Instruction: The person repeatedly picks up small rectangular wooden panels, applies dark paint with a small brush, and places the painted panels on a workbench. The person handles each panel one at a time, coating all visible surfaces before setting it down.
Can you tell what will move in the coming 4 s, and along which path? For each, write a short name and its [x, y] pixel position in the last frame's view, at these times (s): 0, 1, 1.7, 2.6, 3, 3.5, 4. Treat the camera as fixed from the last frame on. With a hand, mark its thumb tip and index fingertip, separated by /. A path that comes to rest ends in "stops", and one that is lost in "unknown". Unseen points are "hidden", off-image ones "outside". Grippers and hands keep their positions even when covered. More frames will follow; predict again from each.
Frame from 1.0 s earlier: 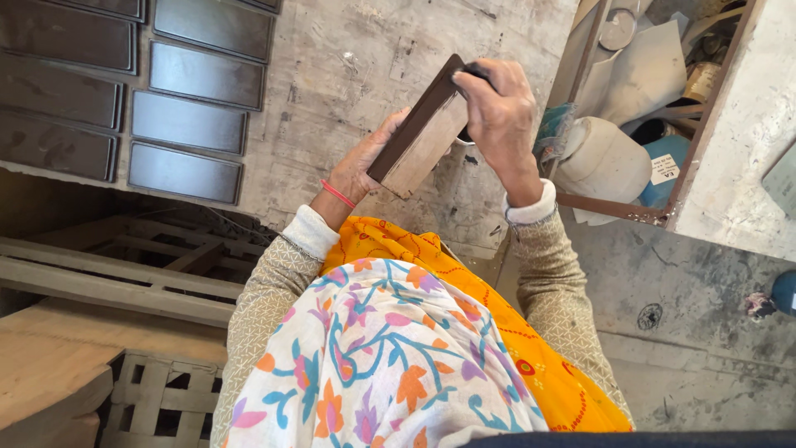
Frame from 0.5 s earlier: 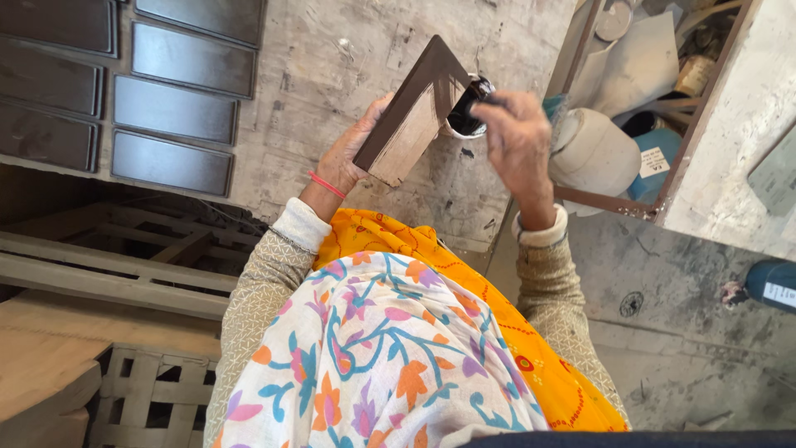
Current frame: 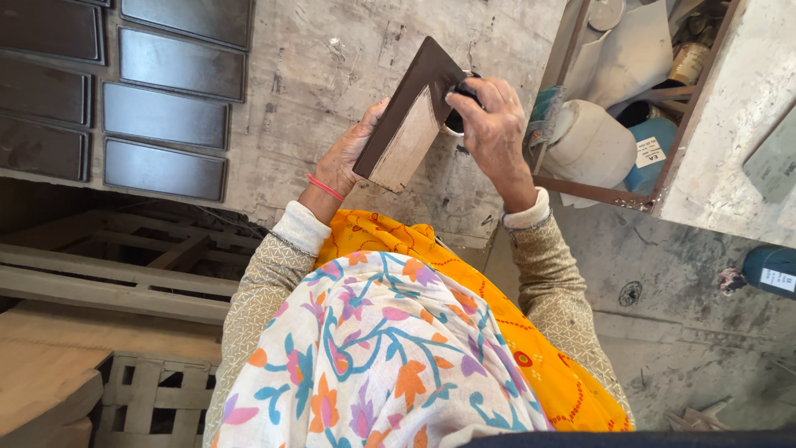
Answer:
dark-painted rectangular wooden panel: [409, 116] [409, 88] [412, 91] [422, 111] [409, 105] [413, 101] [397, 88]
small black paint applicator: [464, 93] [452, 128] [392, 164] [454, 98] [412, 167] [381, 162] [379, 160]
left hand: [381, 103]/[402, 105] [370, 75]/[410, 73] [381, 82]/[408, 82] [394, 99]/[423, 101] [378, 92]/[410, 93] [376, 89]/[408, 87] [364, 81]/[399, 83]
right hand: [460, 108]/[452, 96] [454, 132]/[444, 127] [401, 171]/[394, 162] [457, 106]/[453, 92] [416, 176]/[410, 165] [393, 171]/[386, 158] [384, 171]/[375, 157]

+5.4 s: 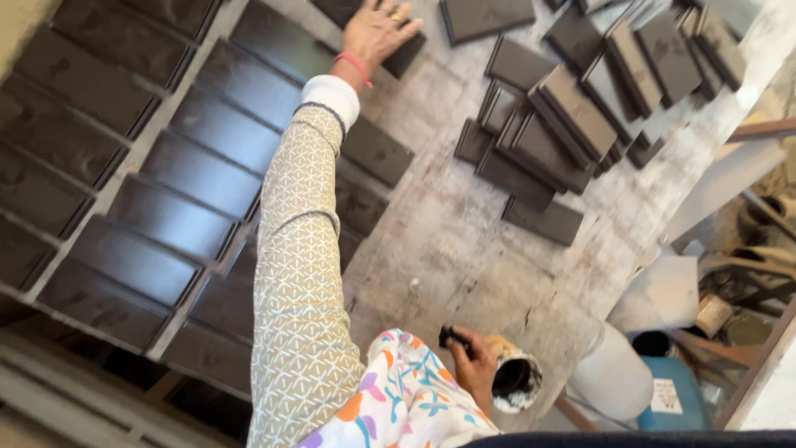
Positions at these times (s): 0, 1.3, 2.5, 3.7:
rectangular wooden panel with one bare face: [488, 15] [488, 15] [439, 273] outside
small black paint applicator: [454, 339] [461, 343] [494, 380] outside
left hand: [411, 23]/[430, 11] [407, 42]/[417, 2] [399, 260]/[454, 248] outside/[463, 433]
right hand: [452, 342]/[457, 331] [459, 348]/[463, 337] [486, 381]/[499, 374] outside

